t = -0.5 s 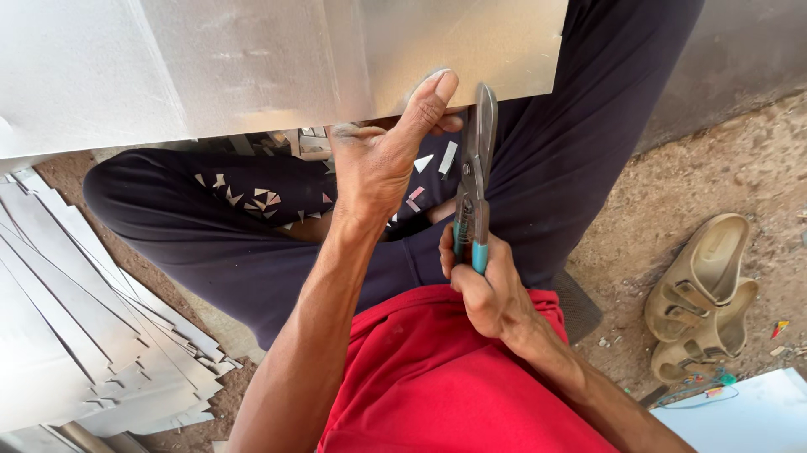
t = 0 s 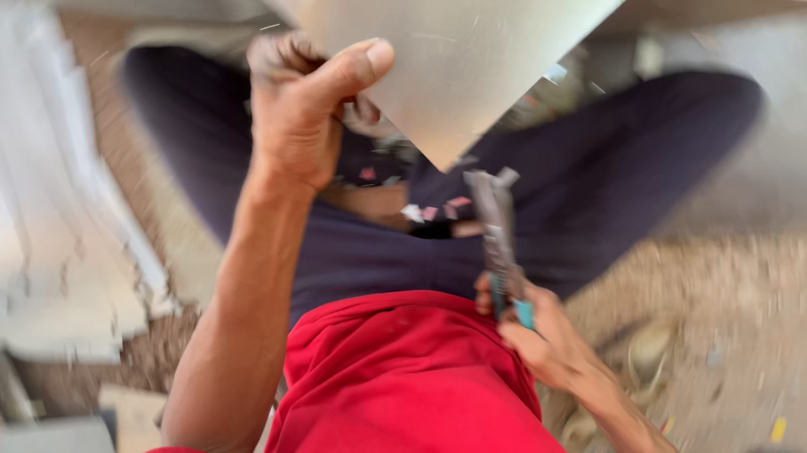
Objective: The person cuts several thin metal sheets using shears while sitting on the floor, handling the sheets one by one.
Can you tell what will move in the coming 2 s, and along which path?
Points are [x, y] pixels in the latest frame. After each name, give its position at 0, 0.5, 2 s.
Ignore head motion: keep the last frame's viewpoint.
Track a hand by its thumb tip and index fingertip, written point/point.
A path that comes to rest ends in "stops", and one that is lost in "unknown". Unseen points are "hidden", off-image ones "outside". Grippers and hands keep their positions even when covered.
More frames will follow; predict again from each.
large thin metal sheet: [448, 57] [454, 35] [386, 39]
metal shears with teal handles: [499, 249] [475, 194] [538, 250]
small metal offcut strip: hidden [390, 120] [363, 162]
left hand: [408, 59]/[405, 49] [402, 156]/[344, 63] [369, 160]/[377, 133]
right hand: [505, 326]/[479, 285] [505, 281]/[464, 229] [516, 311]/[508, 305]

